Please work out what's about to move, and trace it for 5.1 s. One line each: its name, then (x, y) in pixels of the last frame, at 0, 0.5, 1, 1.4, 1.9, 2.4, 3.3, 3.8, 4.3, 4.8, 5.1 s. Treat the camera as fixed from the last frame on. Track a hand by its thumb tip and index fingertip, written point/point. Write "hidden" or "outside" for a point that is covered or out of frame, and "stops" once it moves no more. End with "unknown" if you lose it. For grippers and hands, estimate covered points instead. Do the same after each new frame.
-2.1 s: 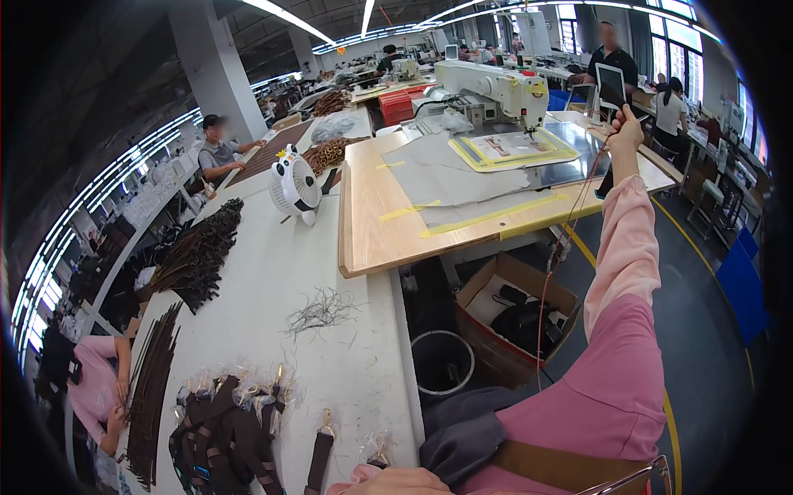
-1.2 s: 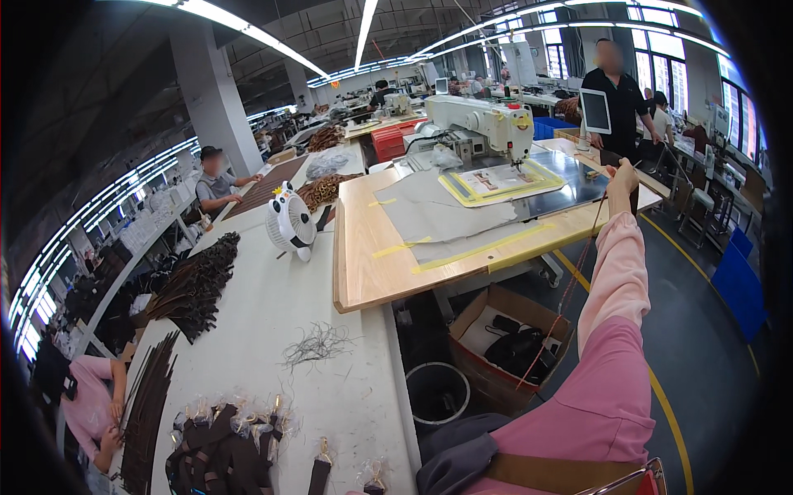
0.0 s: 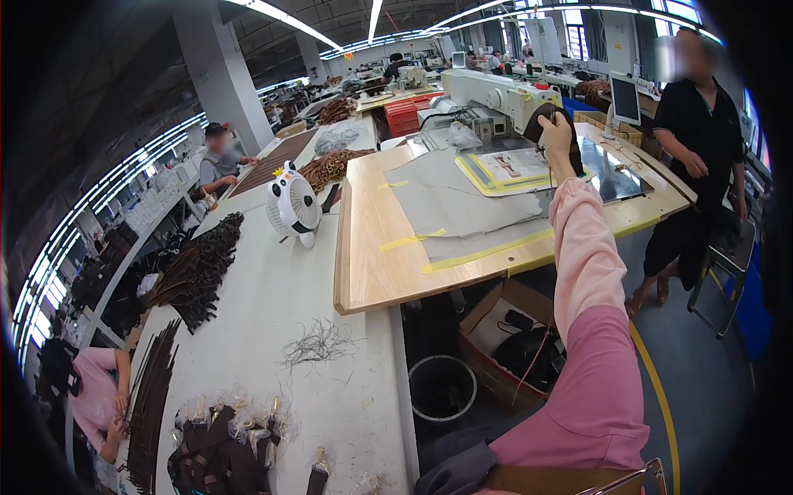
plain dark webbing strip: (553, 114) (530, 198) (530, 198) (530, 198) (530, 198) (530, 198) hidden hidden hidden hidden hidden
thread snips on a cord: hidden hidden hidden (391, 411) (367, 424) (370, 409) (317, 449) (306, 448) (317, 458) stops
brown strap with gold clasp and blue buckle: (317, 483) (317, 483) (317, 483) (317, 483) (317, 483) (317, 483) outside stops
left hand: outside/(406, 484) outside outside (365, 457)/(354, 424) (376, 442)/(390, 449) (397, 441)/(406, 439) (311, 484)/(304, 478) (324, 479)/(320, 478) stops
right hand: (538, 116)/(545, 124) (505, 204)/(505, 207) (457, 388)/(444, 397) (370, 419)/(352, 438) (347, 434)/(337, 448) (352, 420)/(346, 436) (321, 460)/(316, 448) (309, 456)/(314, 448) (327, 458)/(317, 455) stops

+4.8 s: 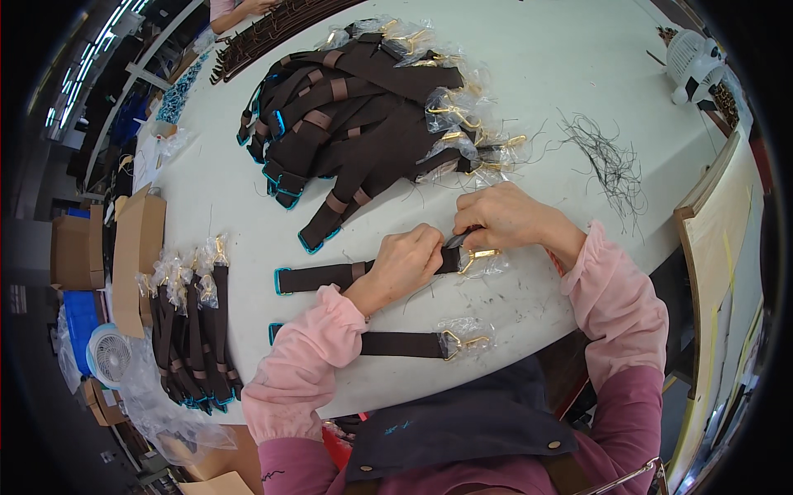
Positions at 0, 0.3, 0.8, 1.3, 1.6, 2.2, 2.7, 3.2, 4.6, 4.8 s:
thread snips on a cord: (462, 238) (461, 237) (459, 233) (457, 237) (476, 261) (467, 267) stops
brown strap with gold clasp and blue buckle: (372, 269) (371, 269) (372, 269) (373, 269) (372, 269) (375, 265) (374, 264) (388, 262) (389, 267) (392, 268)
left hand: (438, 249)/(436, 244) (437, 250)/(435, 245) (436, 248)/(435, 244) (434, 245)/(435, 242) (434, 240)/(432, 238) (441, 231)/(441, 240) (444, 232)/(445, 241) (438, 205)/(441, 217) (460, 244)/(455, 242) (460, 237)/(456, 240)
right hand: (473, 247)/(467, 235) (471, 247)/(467, 236) (467, 245)/(465, 234) (468, 243)/(467, 233) (485, 271)/(487, 251) (474, 284)/(480, 269) (469, 280)/(479, 272) (476, 271)/(484, 263) (486, 279)/(486, 267) (474, 282)/(480, 264)

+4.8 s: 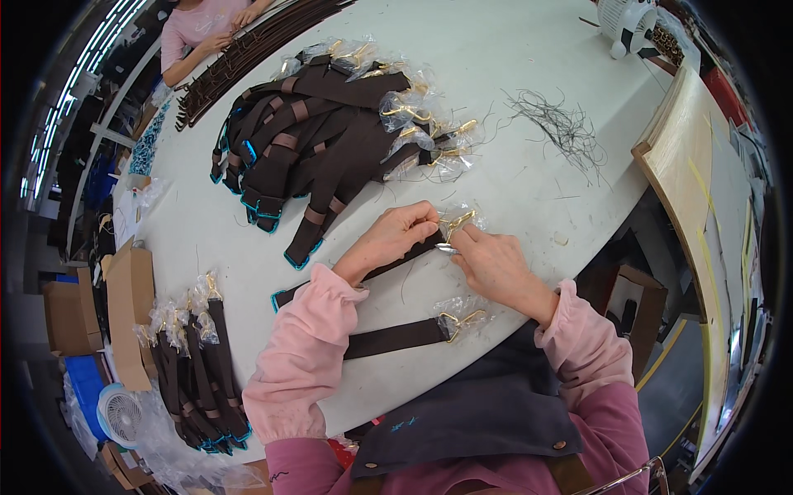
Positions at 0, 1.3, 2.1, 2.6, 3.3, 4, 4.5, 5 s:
thread snips on a cord: (447, 249) (404, 268) (438, 192) (430, 176) (413, 233) (454, 236) (446, 252) (418, 235)
brown strap with gold clasp and blue buckle: (375, 266) (355, 344) (368, 342) stops
brown strap with gold clasp and blue buckle: (326, 192) (326, 192) (317, 178) (271, 273) (322, 293) (340, 298) stops
left hand: (433, 225)/(430, 229) (362, 365)/(349, 319) (326, 185)/(316, 162) (293, 270)/(294, 259) (356, 281)/(362, 264) (373, 290)/(394, 262) (375, 271)/(379, 252) (391, 255)/(392, 250)
right hand: (457, 264)/(458, 246) (410, 274)/(415, 253) (437, 199)/(417, 166) (433, 183)/(405, 154) (411, 243)/(395, 208) (455, 242)/(451, 227) (451, 259)/(448, 239) (426, 246)/(429, 229)

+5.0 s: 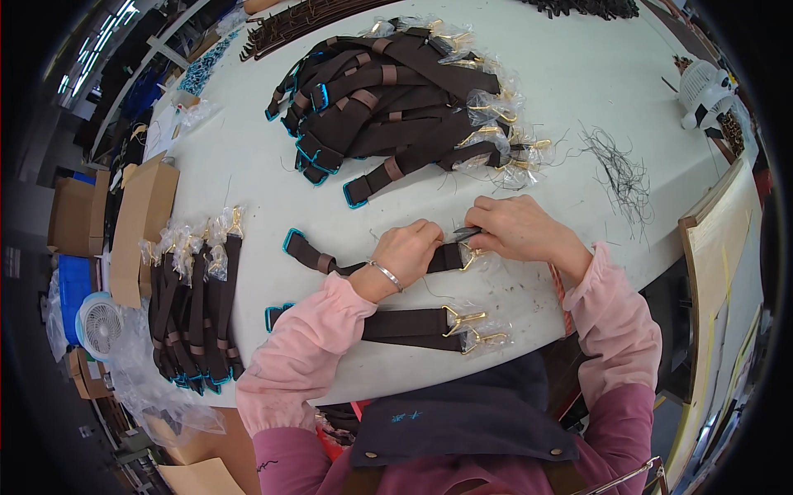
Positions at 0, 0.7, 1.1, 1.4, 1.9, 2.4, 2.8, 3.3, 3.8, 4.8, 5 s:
thread snips on a cord: (468, 233) (455, 238) (456, 241) (458, 242) (458, 233) (499, 246) (491, 258) (488, 255) (486, 253) (477, 253) (477, 253)
brown strap with gold clasp and blue buckle: (375, 265) (376, 266) (374, 268) (374, 267) (376, 265) (398, 260) (395, 261) (397, 261) (399, 260) (408, 270) (407, 271)
left hand: (434, 243)/(436, 239) (435, 241)/(438, 237) (432, 236)/(433, 231) (432, 237)/(433, 232) (431, 235)/(428, 231) (451, 237)/(450, 224) (456, 259)/(453, 240) (464, 255)/(456, 239) (458, 249)/(448, 248) (458, 242)/(456, 225) (458, 242)/(456, 225)
right hand: (473, 246)/(480, 230) (468, 249)/(471, 239) (466, 250)/(470, 238) (464, 251)/(468, 238) (470, 247)/(476, 236) (501, 258)/(507, 240) (493, 270)/(500, 254) unknown

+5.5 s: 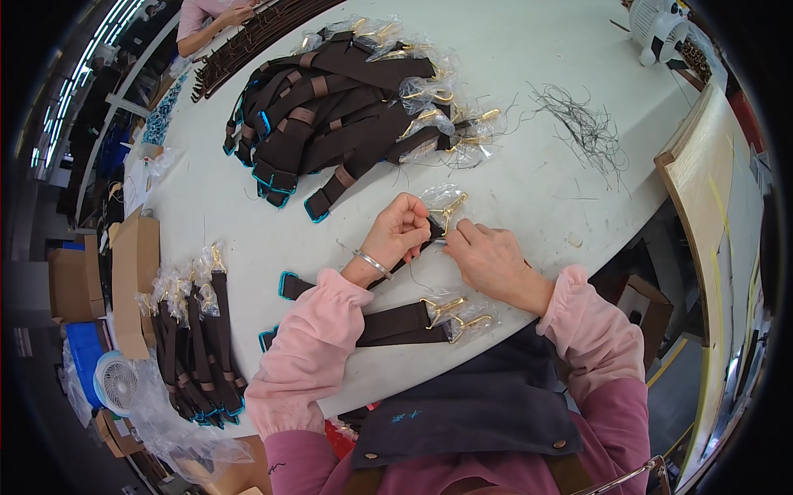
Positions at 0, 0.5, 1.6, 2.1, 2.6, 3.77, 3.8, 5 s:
thread snips on a cord: (442, 243) (448, 237) (444, 236) (444, 236) (456, 236) (467, 210) (466, 211) (440, 220)
brown strap with gold clasp and blue buckle: (379, 272) (373, 262) (378, 266) (381, 265) (381, 258) (372, 254) (373, 254) (363, 257)
left hand: (428, 232)/(423, 216) (422, 248)/(411, 239) (429, 236)/(418, 233) (430, 234)/(420, 234) (423, 154)/(418, 149) (410, 227)/(404, 217) (417, 225)/(412, 213) (418, 223)/(418, 220)
right hand: (449, 251)/(460, 244) (455, 245)/(466, 237) (449, 245)/(462, 237) (452, 245)/(462, 238) (454, 248)/(462, 220) (464, 220)/(468, 208) (465, 221)/(468, 209) (450, 231)/(455, 214)

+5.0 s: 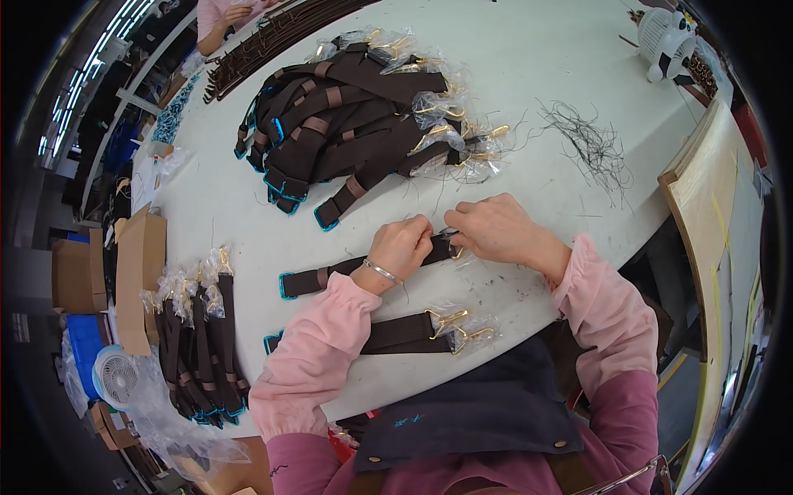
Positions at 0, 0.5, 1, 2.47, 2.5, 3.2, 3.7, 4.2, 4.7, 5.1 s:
thread snips on a cord: (447, 233) (443, 236) (441, 236) (448, 228) (448, 228) (444, 228) (457, 229) (469, 229) (482, 229) (467, 231)
brown strap with gold clasp and blue buckle: (370, 266) (370, 266) (370, 266) (370, 266) (370, 266) (372, 264) (369, 257) (384, 252) (398, 255) (395, 251)
left hand: (425, 235)/(425, 232) (425, 231)/(423, 230) (425, 233)/(424, 231) (425, 232)/(424, 230) (424, 231)/(424, 230) (422, 229)/(422, 228) (403, 219)/(400, 224) (405, 201)/(406, 208) (438, 208)/(430, 213) (444, 248)/(434, 238)
right hand: (457, 244)/(462, 227) (454, 244)/(462, 235) (450, 245)/(458, 236) (459, 239)/(457, 226) (459, 239)/(457, 226) (455, 235)/(456, 225) (435, 237)/(436, 227) (475, 227)/(484, 212) (484, 242)/(486, 223) (472, 245)/(479, 229)

